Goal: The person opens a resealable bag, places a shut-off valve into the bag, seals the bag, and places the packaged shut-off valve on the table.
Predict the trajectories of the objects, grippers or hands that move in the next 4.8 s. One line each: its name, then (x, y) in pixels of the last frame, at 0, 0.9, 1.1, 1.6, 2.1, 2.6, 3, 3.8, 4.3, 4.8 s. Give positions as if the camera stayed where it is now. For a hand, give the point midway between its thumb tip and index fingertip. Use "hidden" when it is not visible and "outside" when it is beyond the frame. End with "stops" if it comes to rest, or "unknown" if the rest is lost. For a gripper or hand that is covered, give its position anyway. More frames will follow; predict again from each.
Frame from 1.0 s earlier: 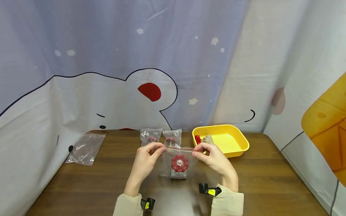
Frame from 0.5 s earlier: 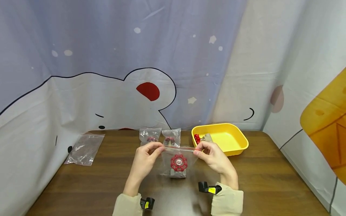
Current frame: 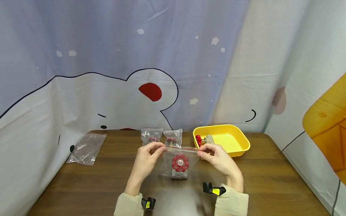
left hand: (166, 147) (166, 148) (166, 147) (166, 147) (167, 147) (167, 147) (166, 147) (169, 146) (174, 157) (174, 156)
right hand: (196, 153) (198, 152) (199, 152) (198, 153) (194, 151) (195, 151) (192, 150) (185, 158) (185, 154) (183, 153)

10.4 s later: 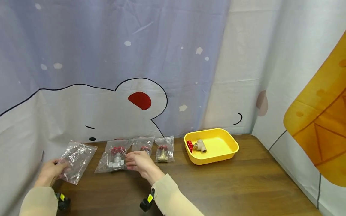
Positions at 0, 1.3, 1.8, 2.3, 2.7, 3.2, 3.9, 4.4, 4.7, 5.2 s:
clear resealable plastic bag: (76, 161) (135, 151) (159, 159) (164, 165) (166, 167) (166, 171) stops
left hand: (69, 162) (127, 147) (149, 154) (153, 160) (146, 151) (162, 159) (160, 166) stops
right hand: (127, 155) (163, 144) (174, 141) (171, 152) (171, 154) (166, 156) (172, 153) (175, 153) (174, 153) (172, 153)

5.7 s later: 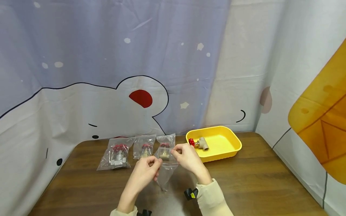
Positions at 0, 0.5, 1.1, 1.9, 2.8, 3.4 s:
beige shut-off valve with red handwheel: (199, 143) (199, 143) (199, 143) (199, 144) (196, 143) (195, 132)
right hand: (171, 152) (176, 146) (203, 134) (203, 137) (198, 136) (197, 123)

